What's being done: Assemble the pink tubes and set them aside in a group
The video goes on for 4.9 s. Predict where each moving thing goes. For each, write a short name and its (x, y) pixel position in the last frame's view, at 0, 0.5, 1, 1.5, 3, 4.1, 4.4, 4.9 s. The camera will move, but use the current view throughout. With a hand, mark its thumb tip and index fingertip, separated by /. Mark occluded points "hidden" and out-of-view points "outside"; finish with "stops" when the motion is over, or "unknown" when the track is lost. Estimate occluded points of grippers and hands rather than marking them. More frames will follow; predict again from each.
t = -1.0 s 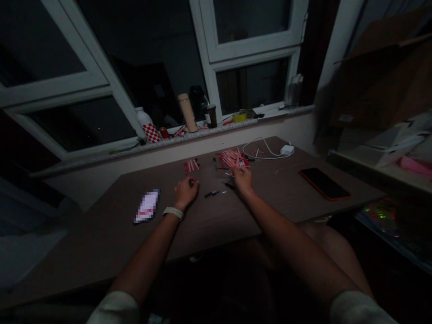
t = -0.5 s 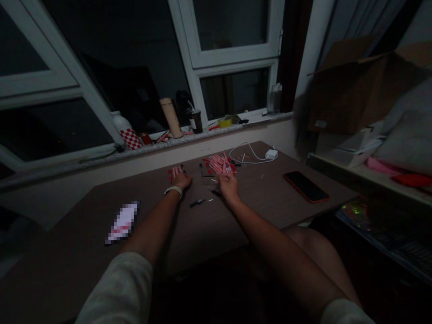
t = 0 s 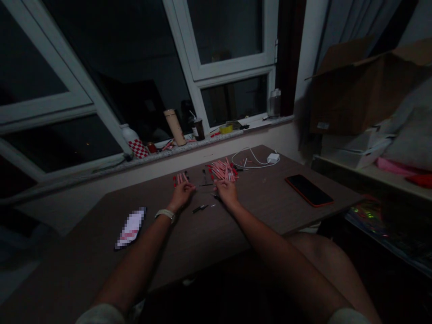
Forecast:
clear pen barrel with black grip: (200, 208) (200, 208) (200, 208) (200, 208) (196, 211) (183, 194) stops
thin pen refill: (207, 185) (202, 195) (202, 195) (202, 195) (211, 186) (202, 192) stops
right hand: (214, 180)/(216, 187) (208, 188)/(212, 193) (208, 187)/(214, 192) (208, 188)/(214, 192) (210, 186)/(213, 186) (208, 194)/(210, 193) stops

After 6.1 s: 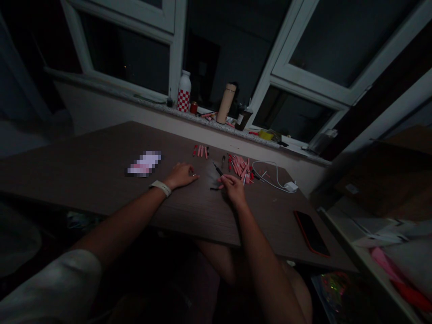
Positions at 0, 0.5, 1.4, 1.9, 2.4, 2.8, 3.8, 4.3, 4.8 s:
clear pen barrel with black grip: (220, 172) (216, 175) (216, 177) (213, 179) (214, 178) (213, 178) stops
left hand: (199, 175)/(193, 172) (204, 167)/(202, 167) (205, 169)/(206, 168) (209, 177)/(208, 176) (211, 177)/(209, 175) (211, 179)/(209, 177) (211, 180)/(209, 177) (210, 180)/(209, 179) (211, 182)/(213, 180)
right hand: (221, 176)/(221, 177) (218, 179)/(219, 179) (218, 181)/(218, 179) (216, 181)/(215, 180) (215, 179)/(215, 179) (215, 179)/(214, 182) (213, 181)/(213, 181) (214, 180)/(213, 187) (216, 178)/(214, 185)

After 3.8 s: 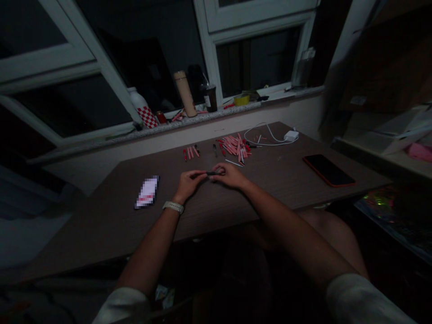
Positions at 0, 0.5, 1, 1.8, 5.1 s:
clear pen barrel with black grip: (211, 174) (210, 174) (208, 175) (203, 166) (208, 172)
left hand: (208, 175)/(206, 173) (207, 176)/(207, 175) (209, 177)/(211, 174) (198, 170)/(199, 167) (212, 172)/(214, 171)
right hand: (210, 176)/(212, 175) (211, 174)/(214, 180) (211, 172)/(214, 178) (226, 171)/(229, 169) (215, 169)/(220, 174)

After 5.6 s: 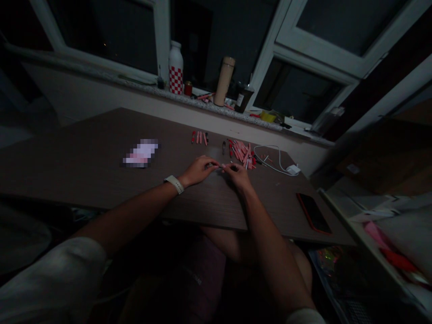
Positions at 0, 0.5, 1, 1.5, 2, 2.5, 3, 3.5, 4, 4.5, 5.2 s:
black pen cap: (220, 173) hidden hidden hidden hidden hidden (229, 168) (232, 164) (232, 164) (233, 167) (229, 171)
left hand: (218, 167)/(220, 167) (221, 174)/(222, 170) (214, 160)/(214, 159) (214, 161)/(216, 160) (215, 163)/(215, 161) (217, 164)/(220, 158) (202, 164)/(200, 163) (210, 159)/(210, 158) (210, 160)/(210, 158) (212, 163)/(213, 161) (214, 166)/(214, 164)
right hand: (222, 165)/(223, 170) (219, 167)/(226, 171) (221, 163)/(220, 169) (220, 165)/(218, 163) (220, 168)/(217, 163) (216, 169)/(215, 169) (235, 156)/(232, 162) (228, 165)/(228, 162) (229, 166)/(228, 163) (227, 167)/(226, 164) (220, 168)/(219, 171)

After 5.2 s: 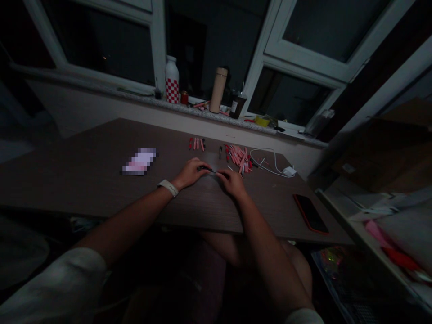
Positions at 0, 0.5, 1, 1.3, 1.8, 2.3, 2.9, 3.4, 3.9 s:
black pen cap: (224, 176) (223, 177) (224, 176) (224, 177) (224, 176) (225, 177) (229, 169) (232, 165) (235, 165)
left hand: (210, 171)/(211, 170) (211, 171)/(212, 170) (210, 164)/(206, 172) (211, 166)/(207, 175) (212, 167)/(207, 176) (212, 167)/(206, 175) (210, 161)/(205, 172) (208, 160)/(207, 171) (203, 156)/(207, 168)
right hand: (217, 173)/(216, 176) (215, 174)/(216, 176) (215, 175)/(216, 175) (214, 175)/(217, 175) (214, 176)/(214, 176) (214, 175)/(212, 175) (232, 160)/(220, 165) (238, 160)/(227, 163) (244, 159)/(229, 163)

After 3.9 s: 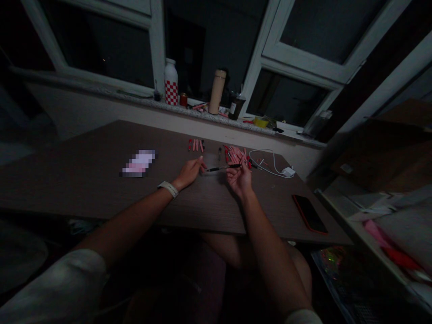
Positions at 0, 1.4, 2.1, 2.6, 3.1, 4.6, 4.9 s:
clear pen barrel with black grip: (217, 169) (212, 165) (209, 168) (209, 162) (208, 152) (206, 146) (206, 146)
black pen cap: (234, 166) (219, 158) (213, 162) (210, 155) (208, 147) (205, 142) (205, 142)
clear pen with black cap: (219, 154) (219, 154) (219, 154) (219, 154) (219, 154) (220, 153) (224, 169)
left hand: (203, 157)/(206, 169) (210, 172)/(204, 177) (208, 171)/(202, 174) (210, 165)/(204, 166) (209, 154)/(204, 149) (215, 154)/(209, 159) (216, 171)/(212, 172)
right hand: (243, 160)/(229, 164) (236, 162)/(228, 164) (222, 166)/(220, 167) (215, 172)/(214, 171) (215, 173)/(213, 172) (218, 167)/(216, 170) (226, 162)/(223, 170)

